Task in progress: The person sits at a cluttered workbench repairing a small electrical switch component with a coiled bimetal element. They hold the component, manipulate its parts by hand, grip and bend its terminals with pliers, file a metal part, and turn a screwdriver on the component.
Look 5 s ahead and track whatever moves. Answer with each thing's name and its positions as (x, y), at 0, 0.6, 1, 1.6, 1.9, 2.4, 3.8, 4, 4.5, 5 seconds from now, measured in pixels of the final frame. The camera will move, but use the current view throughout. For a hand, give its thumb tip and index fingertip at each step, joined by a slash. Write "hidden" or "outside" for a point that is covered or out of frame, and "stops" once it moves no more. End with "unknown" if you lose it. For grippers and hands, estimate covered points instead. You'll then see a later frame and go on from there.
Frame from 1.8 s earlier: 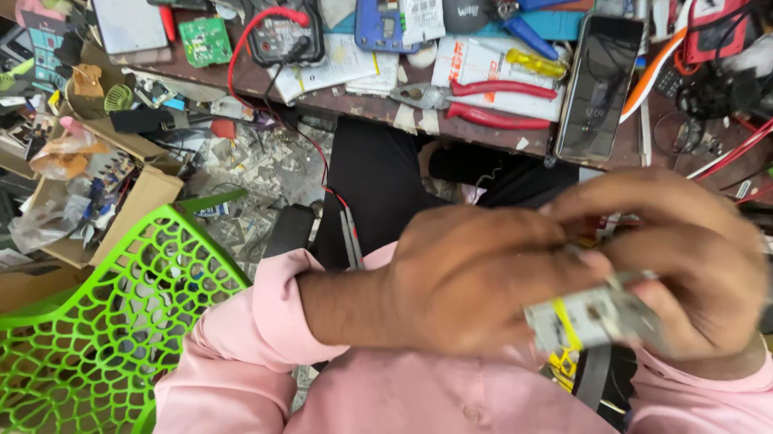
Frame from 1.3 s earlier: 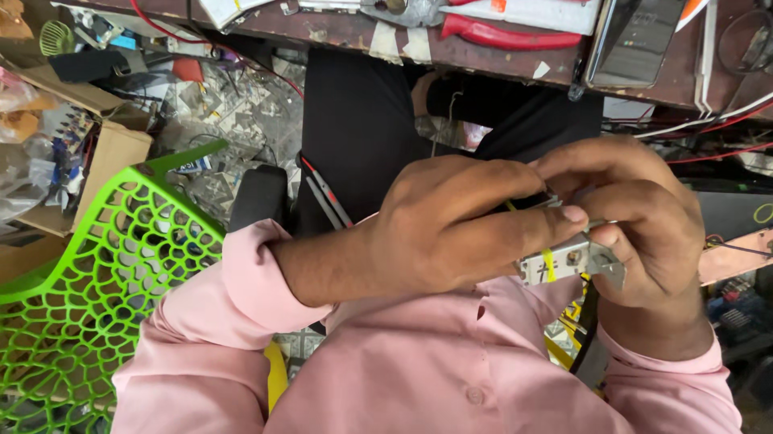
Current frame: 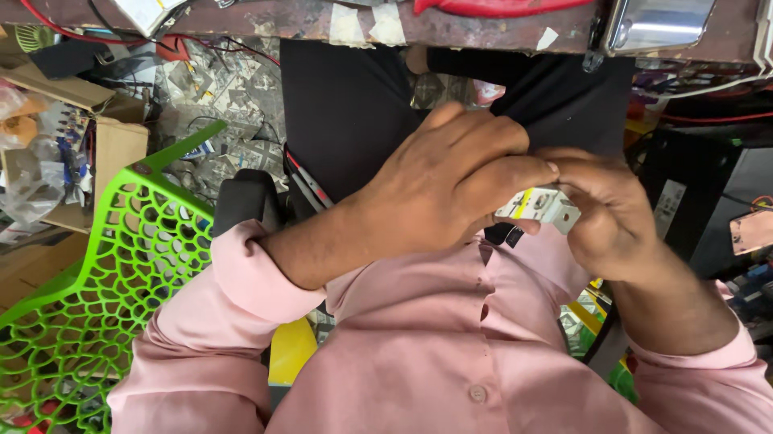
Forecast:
small white switch component with yellow stripe: (539, 206) (509, 153) (357, 75) (353, 40) (381, 53) (470, 97) (498, 98) (496, 103) (506, 124) (501, 121)
red-handled pliers: (465, 5) (465, 5) outside (505, 120) (486, 118) (532, 145) (547, 162) (546, 165) (576, 194) (569, 192)
left hand: (511, 196)/(542, 168) (514, 178)/(514, 122) (334, 89)/(362, 45) (355, 61)/(342, 15) (415, 90)/(376, 16) (500, 145)/(451, 53) (458, 90)/(486, 49) (457, 92)/(488, 54) (476, 109)/(500, 80) (470, 114)/(494, 78)
right hand: (587, 205)/(528, 177) (565, 132)/(528, 139) (463, 23)/outside (507, 187)/(492, 143) (486, 183)/(480, 118) (512, 180)/(530, 109) (527, 224)/(543, 139) (524, 231)/(531, 153) (571, 254)/(557, 201) (557, 260)/(550, 175)

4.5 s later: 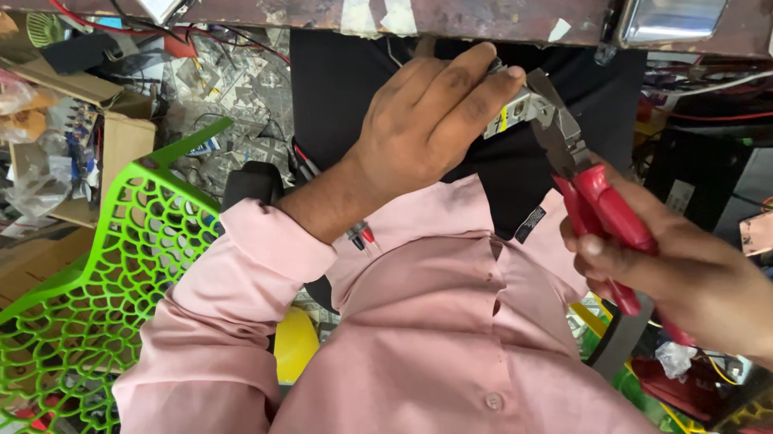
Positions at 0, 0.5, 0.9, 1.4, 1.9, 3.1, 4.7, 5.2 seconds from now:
small white switch component with yellow stripe: (517, 112) (512, 109) (497, 113) (487, 127) (453, 136) (514, 136) outside outside
red-handled pliers: (586, 187) (579, 184) (548, 163) (540, 155) (528, 169) (579, 195) hidden outside
left hand: (486, 97)/(513, 66) (480, 103)/(506, 64) (484, 113)/(495, 66) (489, 122)/(492, 75) (490, 144)/(465, 85) (493, 116)/(490, 119) outside outside
right hand: (580, 248)/(566, 196) (566, 254)/(559, 168) (526, 229)/(555, 136) (509, 210)/(550, 125) (498, 210)/(538, 140) (571, 266)/(571, 191) unknown

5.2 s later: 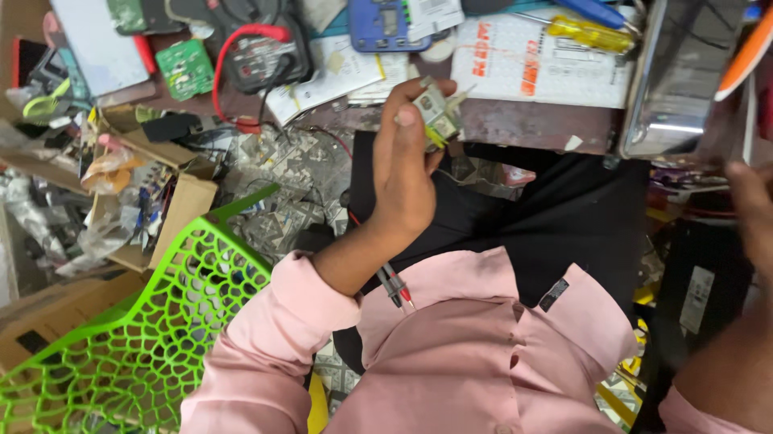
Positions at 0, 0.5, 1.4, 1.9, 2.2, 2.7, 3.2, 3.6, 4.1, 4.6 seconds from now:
small white switch component with yellow stripe: (437, 116) (498, 163) (542, 233) (546, 241) (550, 241) (552, 247) (553, 252) (550, 250) (553, 250) (570, 254)
bent-tip metal tweezers: (749, 121) (736, 158) (694, 278) (676, 326) (668, 348) (681, 331) (684, 312) (670, 303) (631, 346) (677, 315)
left hand: (404, 111)/(442, 91) (513, 190)/(498, 132) (544, 244)/(548, 176) (551, 237)/(561, 180) (542, 231)/(559, 185) (525, 215)/(559, 193) (531, 204)/(562, 192) (533, 210)/(558, 192) (556, 257)/(561, 203) (534, 221)/(563, 196)
right hand: (731, 140)/(749, 127) (770, 260)/outside (615, 262)/(670, 240) (579, 272)/(631, 273) (577, 282)/(634, 297) (583, 286)/(630, 280) (578, 282)/(635, 272) (604, 296)/(662, 273) (569, 321)/(607, 315) (638, 325)/(668, 303)

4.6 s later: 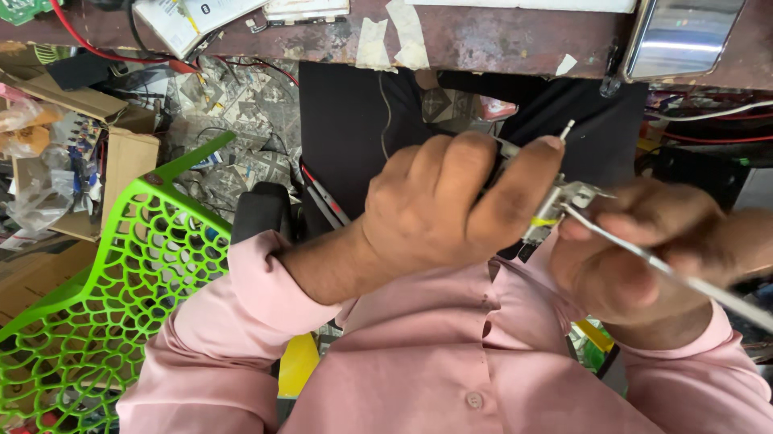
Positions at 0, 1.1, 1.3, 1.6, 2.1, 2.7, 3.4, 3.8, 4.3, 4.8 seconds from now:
small white switch component with yellow stripe: (553, 209) (518, 209) (511, 192) (502, 191) (452, 179) (484, 188) (477, 187) (474, 203) (475, 195) (479, 396)
bent-tip metal tweezers: (674, 272) hidden hidden hidden (610, 289) (559, 301) (589, 269) (563, 349) outside outside
left hand: (509, 168)/(548, 135) (527, 209)/(537, 144) (520, 197)/(526, 132) (506, 188)/(512, 131) (452, 183)/(475, 135) (472, 189)/(503, 156) (485, 185)/(499, 159) (490, 202)/(501, 173) (490, 193)/(507, 166) (479, 383)/(500, 364)
right hand: (626, 284)/(663, 257) (647, 243)/(697, 229) (656, 249)/(710, 241) (641, 226)/(698, 222) (558, 271)/(601, 269) (526, 280)/(550, 288) (556, 209)/(597, 235) (528, 315)/(567, 330) outside (563, 391)/(615, 392)

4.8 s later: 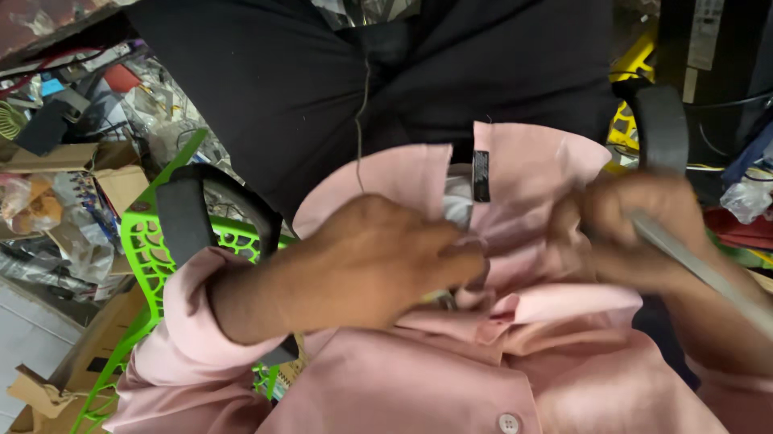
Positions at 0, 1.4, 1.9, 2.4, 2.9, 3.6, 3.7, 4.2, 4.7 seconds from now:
bent-tip metal tweezers: (694, 265) (552, 166) (538, 171) (529, 169) (610, 85) outside outside outside outside
left hand: (442, 285)/(458, 258) (445, 355)/(457, 330) (435, 357)/(453, 333) (435, 356)/(454, 330) (443, 356)/(454, 331) (447, 344)/(456, 323) (446, 344)/(457, 322) (451, 332)/(454, 313) (466, 331)/(458, 314)
right hand: (548, 261)/(613, 242) (498, 169)/(493, 157) (487, 177)/(480, 166) (487, 172)/(478, 162) (570, 87)/(576, 77) outside outside outside outside

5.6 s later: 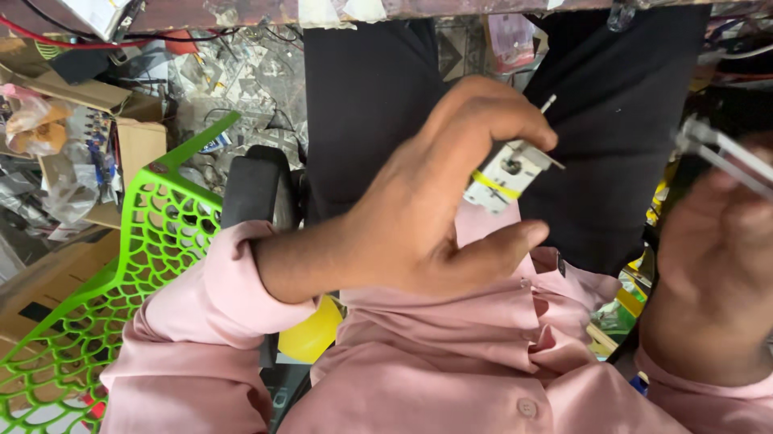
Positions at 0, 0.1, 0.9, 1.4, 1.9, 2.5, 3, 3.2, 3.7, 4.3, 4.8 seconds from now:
small white switch component with yellow stripe: (508, 174) (519, 186) (557, 198) (567, 187) (562, 175) (521, 134) (514, 129) (508, 111) (478, 109) (503, 164) (500, 168)
bent-tip metal tweezers: (734, 157) (731, 205) (637, 294) (656, 283) (623, 282) outside hidden hidden hidden hidden hidden
yellow-handled screwdriver: hidden hidden hidden hidden hidden hidden outside outside outside (702, 257) (700, 251)
left hand: (528, 221)/(529, 144) (518, 231)/(545, 140) (548, 238)/(588, 162) (562, 235)/(592, 151) (569, 230)/(586, 139) (518, 155)/(563, 109) (493, 113)/(563, 95) (482, 91)/(558, 66) (542, 155)/(516, 58) (543, 165)/(524, 118) (528, 166)/(522, 119)
right hand: (765, 235)/(751, 177) (744, 257)/(742, 202) (661, 338)/(687, 316) (668, 338)/(710, 323) (612, 309)/(656, 321) outside outside outside outside outside (752, 234)/outside

